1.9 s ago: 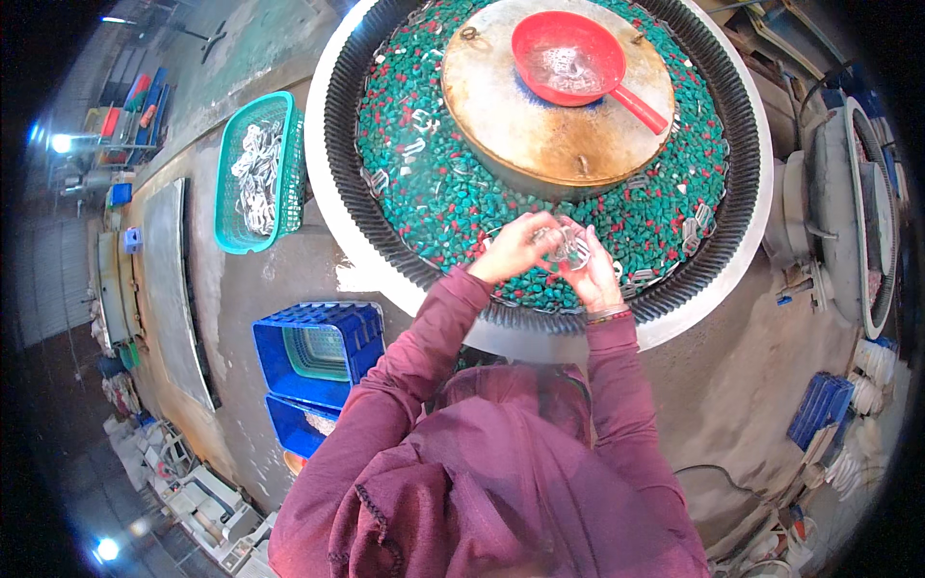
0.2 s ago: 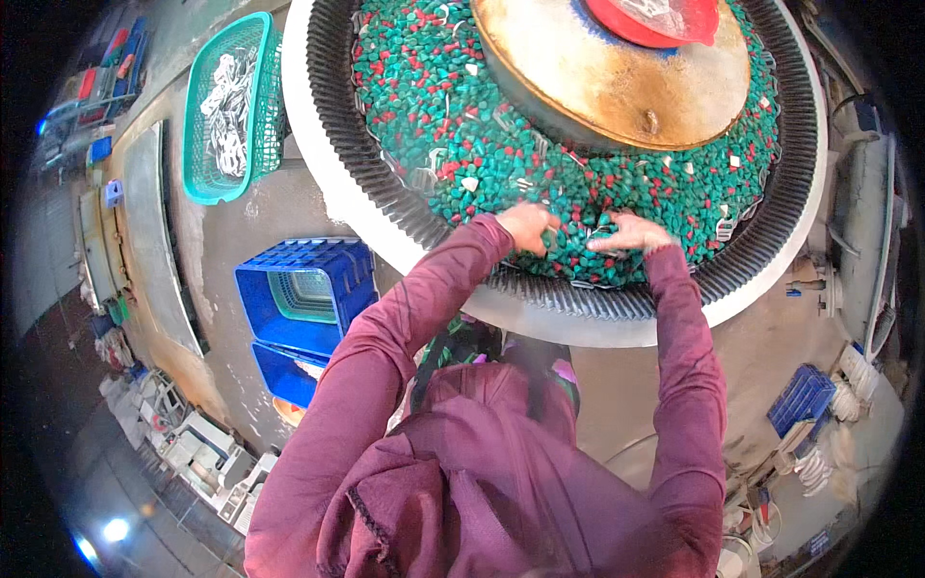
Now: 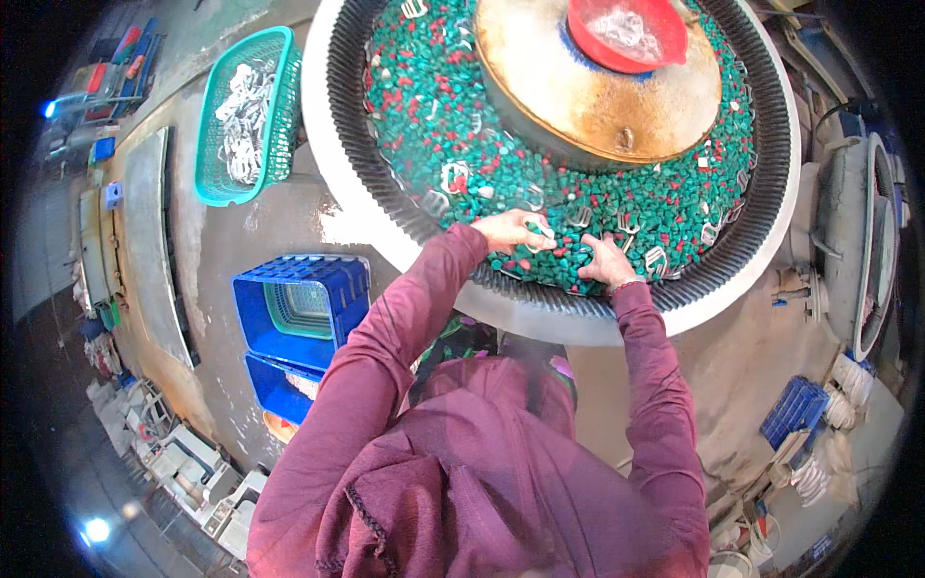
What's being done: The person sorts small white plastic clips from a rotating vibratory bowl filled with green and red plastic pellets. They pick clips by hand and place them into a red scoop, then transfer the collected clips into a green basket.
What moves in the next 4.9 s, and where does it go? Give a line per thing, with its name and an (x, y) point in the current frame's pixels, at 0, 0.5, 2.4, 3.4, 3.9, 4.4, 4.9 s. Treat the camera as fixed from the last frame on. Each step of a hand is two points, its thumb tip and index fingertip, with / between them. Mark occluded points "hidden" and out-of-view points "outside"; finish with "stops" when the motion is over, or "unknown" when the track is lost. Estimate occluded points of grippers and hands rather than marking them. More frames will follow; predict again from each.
bunch of white clips: hidden (597, 265) (594, 224) hidden hidden hidden hidden
left hand: (552, 244)/(548, 240) (533, 233)/(543, 222) (627, 28)/outside (503, 131)/(479, 120) (561, 198)/(549, 175) (529, 267)/(558, 239) (521, 256)/(545, 242)
right hand: (584, 273)/(584, 237) (607, 247)/(594, 219) (581, 233)/(592, 212) (550, 183)/(564, 164) (551, 195)/(563, 185) (568, 276)/(568, 244) (563, 271)/(576, 257)

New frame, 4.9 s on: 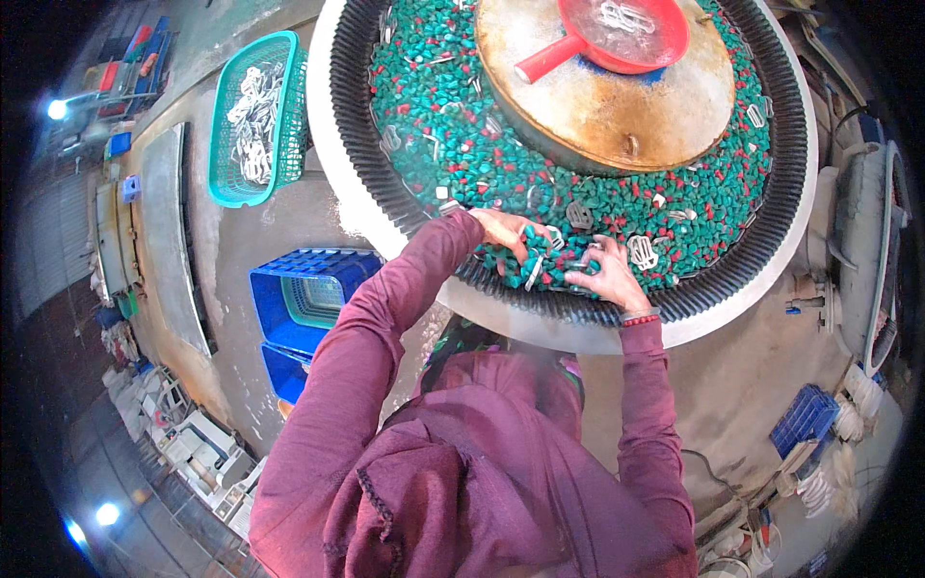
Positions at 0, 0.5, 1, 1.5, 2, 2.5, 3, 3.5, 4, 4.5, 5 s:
bunch of white clips: hidden (566, 228) (601, 259) (590, 250) (537, 223) (541, 269) (593, 256) (602, 234) (612, 208) (638, 37) hidden
left hand: (525, 267)/(551, 252) (519, 240)/(528, 190) (469, 200)/(491, 146) (515, 245)/(519, 240) (518, 261)/(524, 255) (475, 230)/(471, 224) (515, 227)/(516, 222) (590, 254)/(601, 239) (450, 169)/(446, 152) (456, 183)/(464, 170) (487, 253)/(482, 252)
right hand: (568, 282)/(582, 268) (572, 242)/(563, 221) (601, 245)/(606, 231) (601, 250)/(594, 224) (534, 216)/(541, 196) (535, 259)/(542, 248) (599, 254)/(585, 226) (627, 227)/(596, 212) (637, 172)/(614, 161) (731, 53)/(716, 47) (520, 202)/(539, 183)

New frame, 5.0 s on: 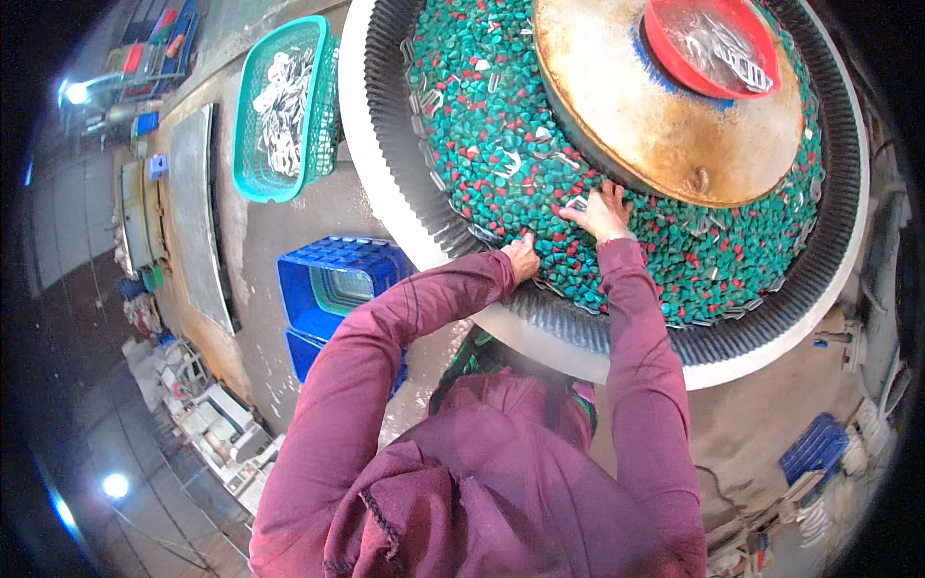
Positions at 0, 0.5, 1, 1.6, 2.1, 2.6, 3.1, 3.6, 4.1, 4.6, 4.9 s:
bunch of white clips: hidden (532, 256) (532, 214) (575, 242) (683, 79) hidden hidden hidden hidden hidden hidden
bunch of white clips: hidden hidden (583, 259) (643, 286) (752, 139) hidden hidden hidden hidden hidden hidden
bunch of white clips: hidden hidden hidden hidden hidden hidden hidden hidden (562, 280) (552, 266) (540, 235)
left hand: (528, 264)/(522, 261) (528, 240)/(526, 239) (543, 215)/(555, 184) (577, 249)/(574, 244) (691, 72)/(701, 61) (531, 176)/(529, 147) (542, 210)/(530, 200) (525, 251)/(545, 230) (553, 294)/(553, 262) (548, 284)/(548, 265) (544, 244)/(553, 225)
right hand: (568, 214)/(588, 194) (564, 306)/(576, 288) (587, 265)/(594, 241) (644, 294)/(642, 257) (758, 144)/(748, 114) (697, 199)/(679, 181) (565, 282)/(574, 271) (596, 278)/(595, 261) (581, 298)/(584, 293) (600, 295)/(599, 290) (612, 286)/(610, 259)

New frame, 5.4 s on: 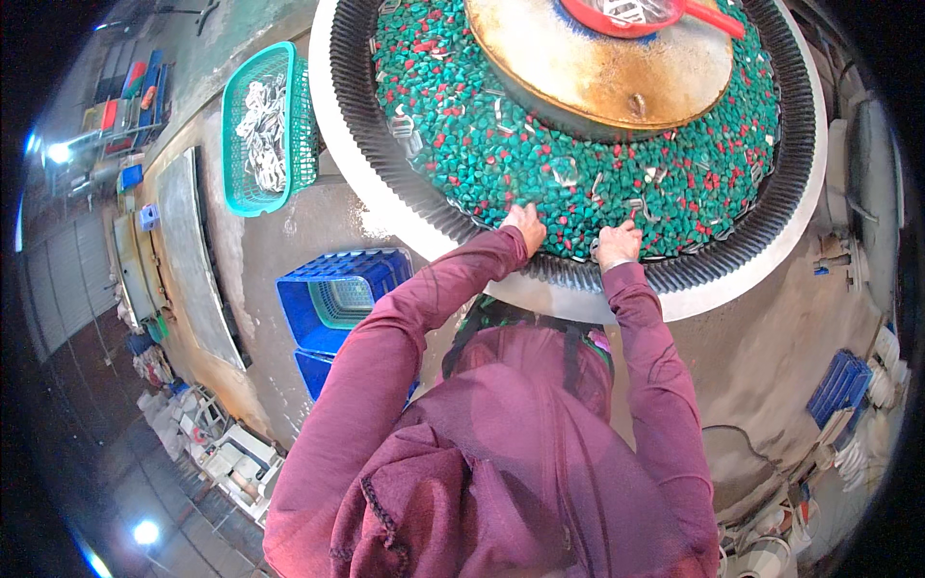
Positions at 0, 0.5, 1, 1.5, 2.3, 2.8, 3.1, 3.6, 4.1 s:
bunch of white clips: (597, 250) (629, 245) (608, 202) (648, 15) outside hidden hidden hidden hidden
bunch of white clips: (531, 202) (553, 205) (619, 171) hidden hidden hidden hidden hidden hidden
bunch of white clips: hidden hidden hidden hidden hidden hidden (521, 124) (540, 185) (551, 192)
bunch of white clips: hidden hidden hidden hidden hidden hidden (567, 211) (628, 226) (620, 210)
left hand: (528, 235)/(525, 232) (560, 197)/(565, 196) (625, 175)/(638, 150) (479, 113)/(469, 85) (489, 169)/(492, 154) (469, 188)/(473, 140) (503, 165)/(522, 151) (530, 208)/(555, 188) (555, 196)/(559, 187)
right hand: (603, 245)/(611, 240) (625, 250)/(625, 244) (650, 189)/(613, 162) (681, 2)/outside (523, 150)/(529, 129) (534, 221)/(532, 186) (566, 243)/(560, 220) (625, 225)/(614, 213) (616, 205)/(607, 189)

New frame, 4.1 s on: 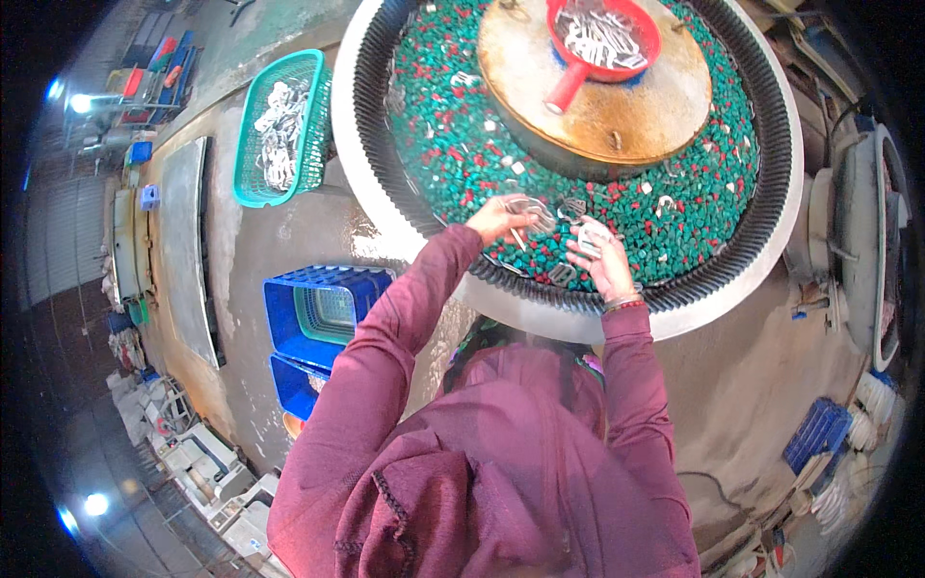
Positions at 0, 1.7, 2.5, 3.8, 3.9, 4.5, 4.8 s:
bunch of white clips: hidden (645, 266) (601, 253) (526, 192) (549, 203) (548, 259) hidden
left hand: (534, 221)/(538, 213) (545, 262)/(537, 252) (502, 212)/(517, 202) (454, 173)/(475, 142) (448, 193)/(473, 179) (452, 202)/(468, 193) (482, 237)/(489, 223)
right hand: (589, 231)/(582, 218) (646, 249)/(667, 237) (610, 254)/(600, 239) (532, 186)/(525, 186) (552, 189)/(543, 189) (541, 247)/(543, 242) (595, 272)/(603, 260)

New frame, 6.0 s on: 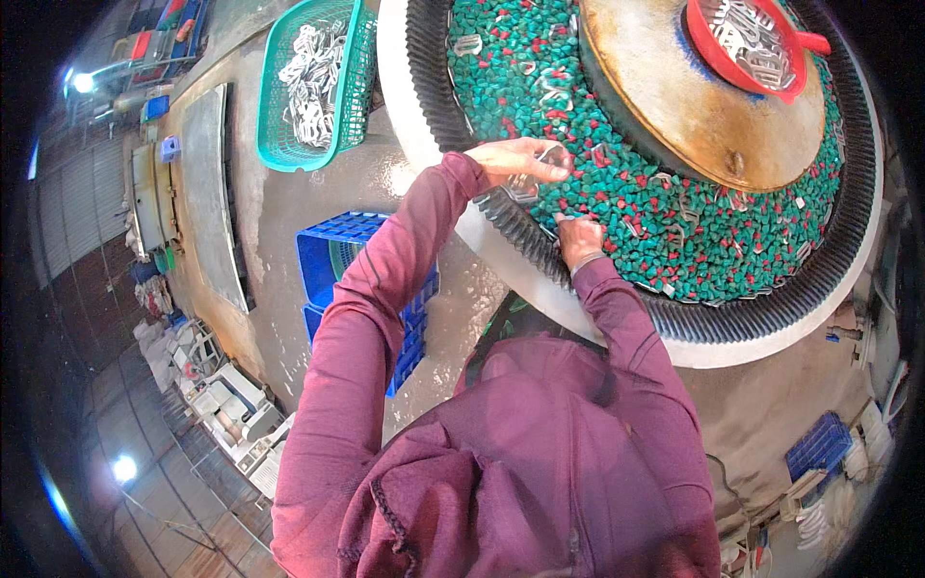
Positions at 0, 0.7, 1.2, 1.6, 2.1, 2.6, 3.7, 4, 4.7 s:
bunch of white clips: hidden (720, 227) (774, 58) hidden hidden hidden hidden hidden hidden
bunch of white clips: hidden hidden hidden (657, 281) (652, 272) hidden hidden (612, 252) (650, 233)
left hand: (559, 188)/(562, 174) (596, 162)/(607, 144) (740, 8)/outside (558, 211)/(565, 195) (531, 213)/(527, 206) (533, 145)/(560, 134) (542, 188)/(524, 179) (592, 208)/(577, 193) (596, 138)/(600, 112)
right hand: (566, 229)/(563, 225) (727, 229)/(716, 195) (782, 60)/(788, 33) (665, 291)/(679, 273) (651, 278)/(654, 270) (617, 247)/(594, 218) (571, 260)/(589, 254) (613, 248)/(613, 251) (666, 220)/(657, 200)

